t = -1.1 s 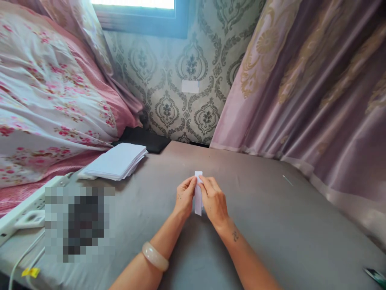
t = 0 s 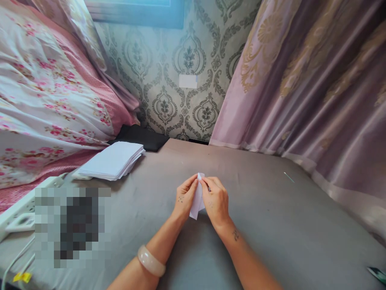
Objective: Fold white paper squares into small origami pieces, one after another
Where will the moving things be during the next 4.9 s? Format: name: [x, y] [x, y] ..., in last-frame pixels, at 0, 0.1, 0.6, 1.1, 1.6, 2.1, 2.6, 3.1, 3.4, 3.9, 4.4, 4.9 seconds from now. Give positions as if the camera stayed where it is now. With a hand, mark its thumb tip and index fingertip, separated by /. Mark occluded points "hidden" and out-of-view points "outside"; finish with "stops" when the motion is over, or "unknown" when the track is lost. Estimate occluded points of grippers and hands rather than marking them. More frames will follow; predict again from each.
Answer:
folded white origami paper: [198, 196] [199, 196] [199, 196] [200, 197] [202, 199] [202, 200] [195, 200] [199, 200] [199, 204] [199, 203] [196, 203] [192, 203]
left hand: [199, 181]/[200, 175] [199, 181]/[200, 175] [200, 182]/[201, 176] [200, 182]/[201, 176] [204, 183]/[205, 180] [200, 180]/[203, 179] [195, 178]/[198, 178] [192, 178]/[193, 177] [194, 179]/[195, 180] [195, 181]/[194, 180] stops
right hand: [204, 181]/[199, 180] [205, 181]/[199, 180] [205, 180]/[200, 175] [205, 179]/[200, 176] [206, 179]/[202, 180] [205, 180]/[200, 183] [198, 183]/[195, 190] [197, 187]/[195, 181] [195, 189]/[193, 194] [197, 185]/[195, 182] [195, 185]/[193, 178] [195, 185]/[190, 177]

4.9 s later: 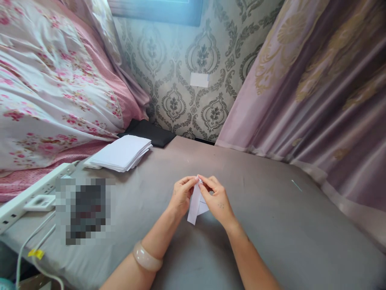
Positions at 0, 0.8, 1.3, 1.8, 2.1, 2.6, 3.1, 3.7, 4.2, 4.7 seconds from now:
folded white origami paper: [197, 201] [196, 204] [199, 206] [203, 204] [204, 205] [203, 209] [206, 208] [206, 207] [235, 202] [234, 209]
left hand: [200, 179]/[199, 180] [199, 179]/[201, 181] [202, 181]/[202, 181] [203, 182]/[203, 180] [204, 182]/[203, 183] [205, 184]/[203, 185] [207, 188]/[204, 188] [202, 190]/[200, 187] [222, 212]/[219, 212] [226, 219]/[224, 216]
right hand: [202, 184]/[196, 176] [205, 191]/[198, 175] [206, 187]/[199, 177] [205, 181]/[201, 184] [203, 183]/[200, 185] [203, 186]/[202, 191] [205, 189]/[204, 191] [215, 214]/[202, 205] [240, 198]/[237, 200] [235, 202]/[233, 201]

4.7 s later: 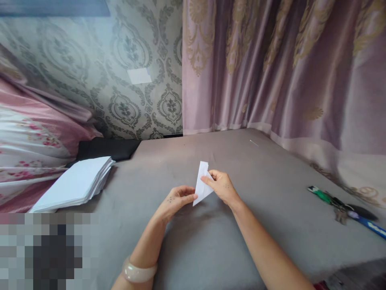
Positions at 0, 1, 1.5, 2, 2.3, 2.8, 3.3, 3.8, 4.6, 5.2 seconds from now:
folded white origami paper: [203, 184] [166, 188] [167, 187] [167, 187] [167, 187] [172, 188] [174, 187] [174, 188] [175, 189] [175, 193]
left hand: [198, 195]/[197, 193] [160, 172]/[162, 173] [163, 173]/[164, 170] [165, 173]/[164, 168] [165, 174]/[165, 168] [170, 175]/[170, 169] [172, 175]/[172, 169] [171, 175]/[171, 168] [172, 175]/[172, 170] [169, 174]/[171, 173]
right hand: [202, 178]/[202, 177] [168, 179]/[164, 174] [169, 180]/[164, 171] [170, 178]/[166, 169] [170, 177]/[166, 170] [173, 174]/[171, 172] [177, 171]/[174, 173] [177, 171]/[171, 168] [175, 172]/[172, 172] [175, 174]/[171, 176]

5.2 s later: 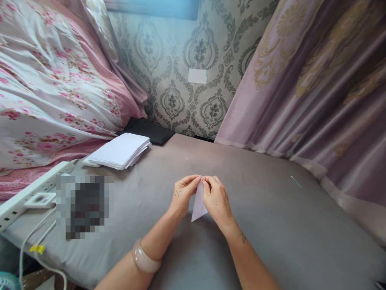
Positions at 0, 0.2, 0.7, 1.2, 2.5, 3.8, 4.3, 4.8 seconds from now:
folded white origami paper: [200, 201] [199, 201] [196, 196] [199, 197] [195, 197] [197, 201] [201, 204] [206, 214]
left hand: [201, 179]/[202, 178] [200, 178]/[201, 178] [193, 173]/[193, 173] [196, 176]/[196, 175] [196, 177]/[195, 178] [201, 179]/[199, 180] [202, 181]/[201, 183] [209, 189]/[205, 189]
right hand: [206, 181]/[200, 181] [205, 180]/[200, 183] [197, 183]/[199, 179] [195, 188]/[195, 181] [198, 183]/[193, 174] [205, 177]/[200, 181] [200, 181]/[199, 186] [205, 193]/[205, 195]

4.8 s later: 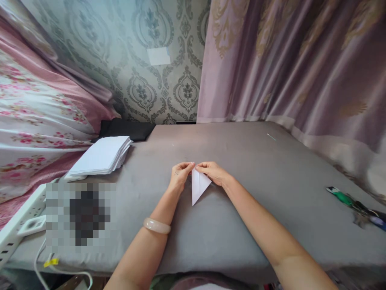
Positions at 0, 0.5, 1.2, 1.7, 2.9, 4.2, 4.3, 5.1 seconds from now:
folded white origami paper: [199, 184] [211, 185] [212, 180] [215, 177] [203, 172] [202, 170] [202, 172] [210, 177]
left hand: [197, 164]/[195, 166] [212, 166]/[209, 167] [206, 162]/[207, 165] [213, 170]/[212, 169] [200, 168]/[203, 167] [198, 170]/[204, 164] [200, 165]/[202, 166] [210, 169]/[208, 171]
right hand: [194, 168]/[195, 170] [208, 169]/[208, 171] [211, 166]/[209, 167] [216, 162]/[215, 164] [209, 169]/[209, 161] [213, 174]/[202, 160] [212, 176]/[201, 162] [211, 164]/[209, 167]

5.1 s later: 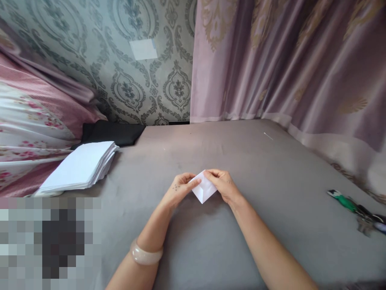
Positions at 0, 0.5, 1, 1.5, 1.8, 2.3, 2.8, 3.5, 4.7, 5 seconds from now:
folded white origami paper: [203, 187] [198, 180] stops
left hand: [202, 179]/[201, 180] [192, 174]/[193, 178] [191, 176]/[188, 182] [188, 178]/[187, 182] [190, 179]/[195, 180] [194, 185]/[195, 180] [188, 183]/[193, 184] [200, 188]/[198, 182] [191, 182]/[194, 184] [194, 192]/[195, 183]
right hand: [204, 172]/[202, 175] [205, 175]/[202, 177] [208, 176]/[203, 177] [208, 177]/[206, 179] [208, 179]/[199, 179] [198, 185]/[200, 179] [201, 187]/[201, 179] [201, 182]/[196, 174] [200, 192]/[197, 174] [205, 193]/[200, 181]

